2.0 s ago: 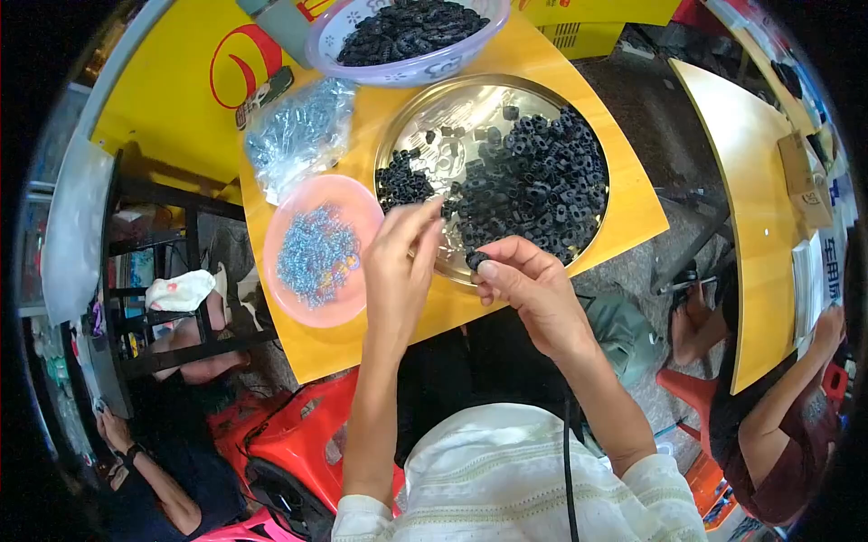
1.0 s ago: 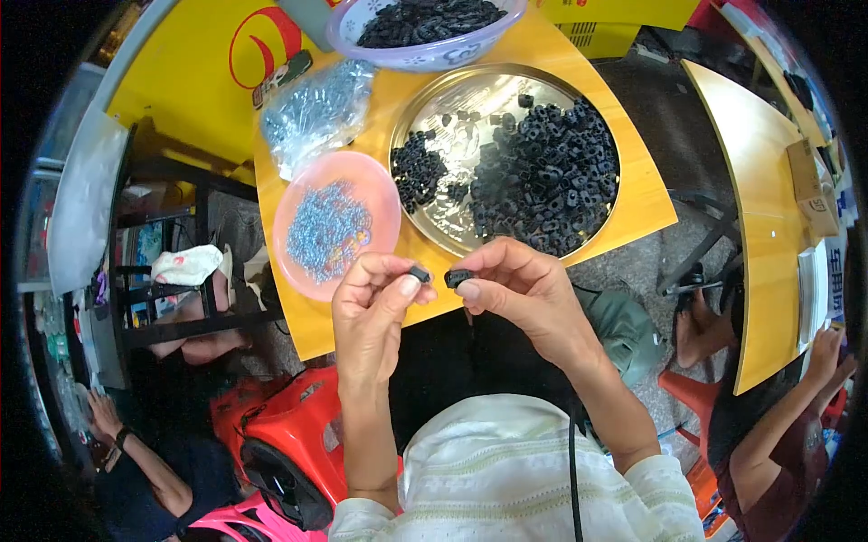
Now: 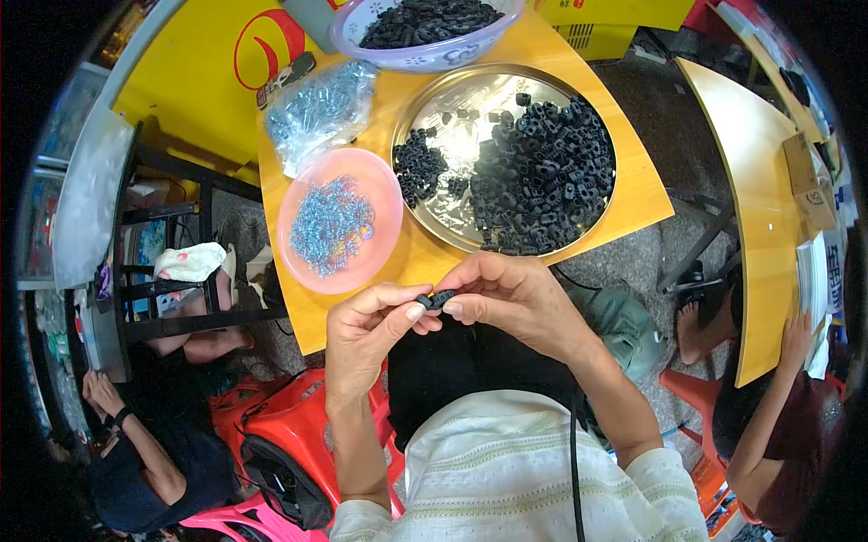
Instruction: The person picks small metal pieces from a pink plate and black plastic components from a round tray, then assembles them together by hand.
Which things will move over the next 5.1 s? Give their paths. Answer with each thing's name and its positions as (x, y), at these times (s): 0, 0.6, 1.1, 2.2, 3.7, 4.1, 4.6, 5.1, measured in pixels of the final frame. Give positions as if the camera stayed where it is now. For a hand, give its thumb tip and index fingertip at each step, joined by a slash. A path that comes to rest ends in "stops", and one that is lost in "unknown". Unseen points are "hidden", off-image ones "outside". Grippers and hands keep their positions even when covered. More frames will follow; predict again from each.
black plastic cord-lock housing: (443, 298) (441, 302) (434, 297) (448, 359) hidden hidden hidden hidden
left hand: (417, 310)/(423, 289) (420, 314)/(420, 302) (418, 309)/(420, 299) (433, 367)/(432, 359) (406, 279)/(416, 280) (405, 279)/(415, 278) (437, 270)/(442, 262) (470, 260)/(470, 255)
right hand: (455, 302)/(447, 292) (451, 311)/(444, 299) (446, 306)/(442, 294) (450, 365)/(447, 352) (510, 149)/(509, 133) (567, 124)/(567, 103) (558, 133)/(560, 111) (534, 131)/(537, 113)

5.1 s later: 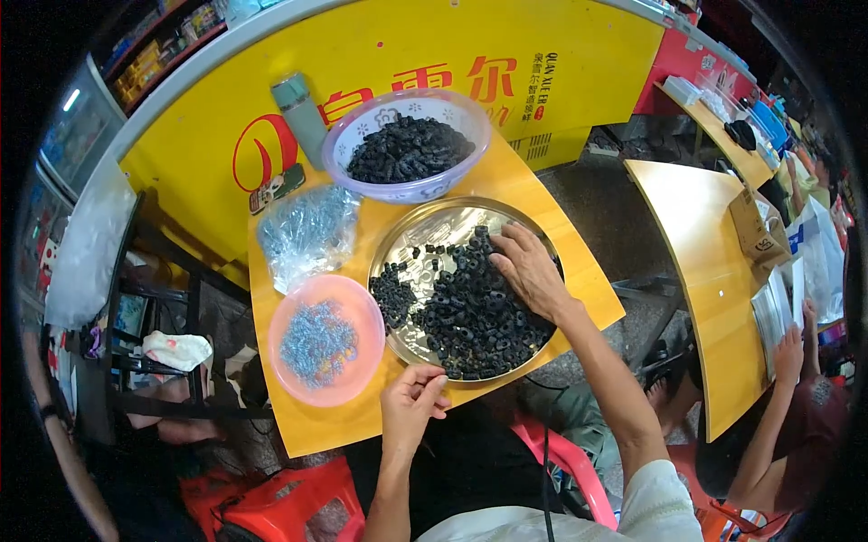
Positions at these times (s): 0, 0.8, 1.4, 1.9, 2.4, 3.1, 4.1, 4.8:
black plastic cord-lock housing: hidden hidden (466, 444) (483, 438) hidden hidden (443, 428) (449, 431)
left hand: (442, 379)/(442, 374) (439, 377)/(439, 365) (451, 419)/(456, 414) (442, 418)/(446, 413) (462, 424)/(465, 410) (427, 419)/(429, 407) (346, 347)/(339, 323) (315, 323)/(313, 311)
right hand: (496, 260)/(499, 242) (491, 258)/(495, 248) (474, 446)/(461, 432) (484, 438)/(478, 425) (487, 418)/(483, 407) outside/(465, 525) (448, 436)/(444, 425) (451, 437)/(447, 425)

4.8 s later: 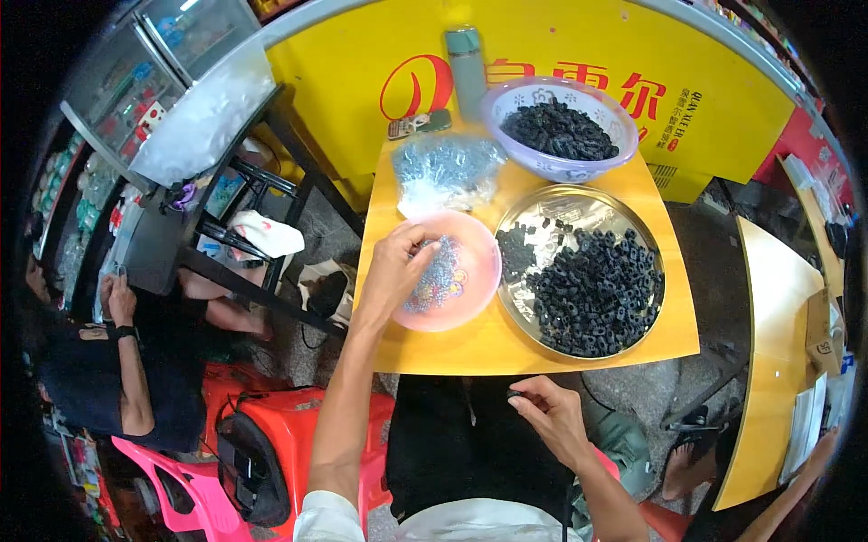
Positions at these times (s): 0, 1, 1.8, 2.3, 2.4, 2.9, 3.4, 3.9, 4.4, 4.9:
black plastic cord-lock housing: (515, 394) (526, 386) (528, 383) (521, 349) (516, 353) (501, 367) (504, 362) (516, 357) (513, 353) (506, 360)
small metal spring: hidden hidden hidden (480, 349) (482, 356) (484, 358) (486, 362) (494, 363) (490, 363) hidden
left hand: (435, 245)/(435, 235) (448, 264)/(456, 244) (447, 240)/(448, 241) (474, 347)/(477, 327) (473, 354)/(473, 339) (474, 361)/(470, 349) (477, 362)/(473, 351) (483, 368)/(477, 357) (485, 371)/(481, 359) (488, 370)/(487, 358)
right hand: (515, 400)/(516, 388) (528, 396)/(531, 383) (528, 394)/(532, 379) (530, 355)/(519, 341) (525, 358)/(515, 343) (513, 369)/(501, 360) (513, 372)/(502, 352) (521, 362)/(519, 351) (527, 351)/(515, 345) (526, 360)/(513, 353)

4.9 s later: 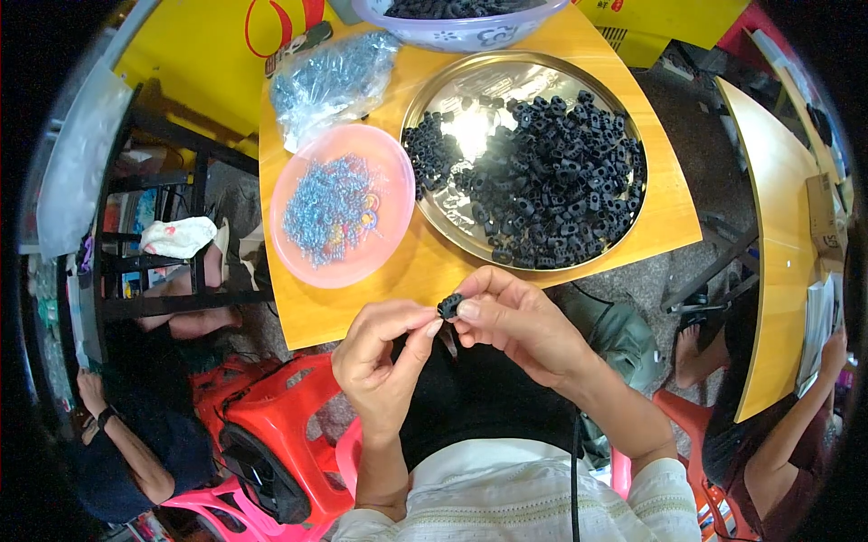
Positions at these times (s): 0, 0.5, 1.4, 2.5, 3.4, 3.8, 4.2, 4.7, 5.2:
black plastic cord-lock housing: (450, 306) (453, 337) (499, 270) (419, 326) (431, 331) (434, 333) (459, 335) (455, 325) (459, 332)
small black plastic plunger: hidden hidden hidden (388, 342) (407, 337) (421, 335) (423, 336) (426, 338) (444, 336)
left hand: (432, 323)/(423, 311) (442, 357)/(439, 302) (486, 121)/(483, 114) (376, 354)/(366, 332) (400, 348)/(390, 331) (413, 345)/(405, 334) (437, 345)/(431, 333) (413, 345)/(407, 326) (439, 350)/(432, 337)
right hand: (475, 303)/(460, 293) (468, 339)/(454, 327) (509, 281)/(505, 262) (435, 331)/(422, 302) (449, 344)/(439, 316) (449, 344)/(453, 319) (473, 341)/(475, 319) (472, 333)/(460, 310) (471, 341)/(467, 322)

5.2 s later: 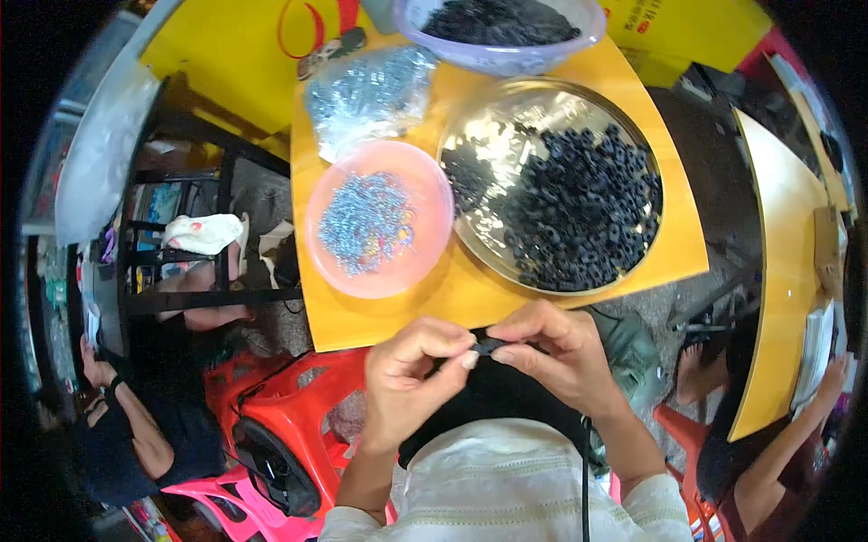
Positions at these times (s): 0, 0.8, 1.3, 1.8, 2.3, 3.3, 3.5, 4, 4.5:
black plastic cord-lock housing: (490, 346) (502, 336) (511, 412) (516, 438) hidden hidden hidden hidden hidden
small black plastic plunger: (476, 348) (490, 337) hidden hidden hidden hidden hidden hidden hidden
black plastic cord-lock housing: hidden hidden hidden hidden hidden hidden (550, 146) (542, 239) (530, 315)
left hand: (471, 361)/(466, 349) (479, 346)/(477, 336) (494, 427)/(522, 365) (502, 444)/(523, 416) (457, 331)/(470, 311) (236, 320)/(228, 283) (226, 339)/(215, 306) (222, 332)/(218, 296) (240, 323)/(235, 285)
right hand: (500, 354)/(498, 337) (511, 346)/(512, 330) (525, 419)/(526, 398) (524, 451)/(523, 430) (547, 169)/(551, 159) (542, 163)/(552, 155) (554, 154)/(556, 149) (549, 254)/(542, 228) (535, 324)/(536, 300)

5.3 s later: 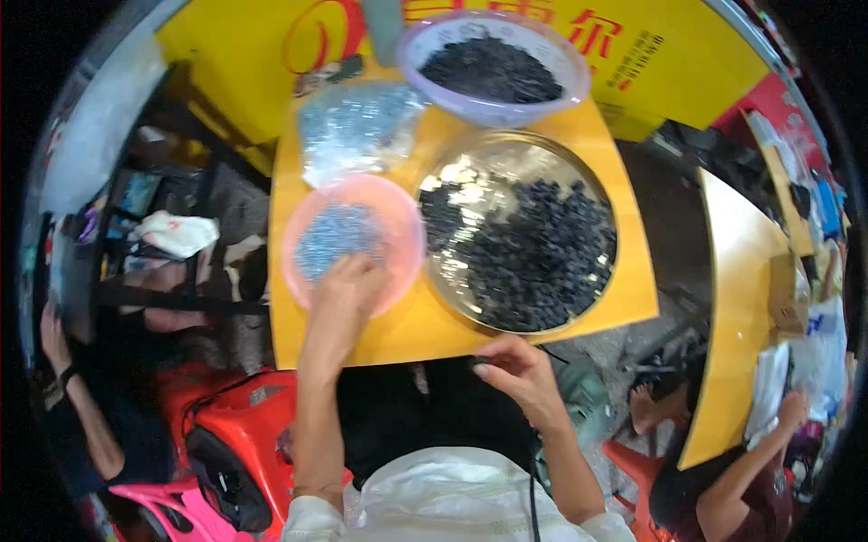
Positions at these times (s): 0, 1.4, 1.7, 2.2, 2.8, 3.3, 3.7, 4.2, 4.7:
black plastic cord-lock housing: (480, 359) (446, 357) (450, 355) (460, 352) (489, 371) (511, 347) (503, 350) (493, 346) (443, 367)
small black plastic plunger: hidden hidden hidden hidden hidden hidden hidden (450, 269) (413, 376)
left hand: (377, 293)/(383, 284) (411, 367)/(408, 354) (426, 372)/(418, 359) (434, 362)/(444, 347) (480, 379)/(492, 357) (501, 208)/(487, 200) (496, 205)/(490, 196) (437, 274)/(438, 259) (397, 378)/(406, 366)
right hand: (480, 373)/(482, 356) (455, 366)/(450, 344) (457, 365)/(458, 348) (469, 358)/(462, 342) (492, 383)/(486, 366) (514, 357)/(514, 340) (508, 360)/(506, 343) (502, 353)/(497, 338) (452, 374)/(443, 356)

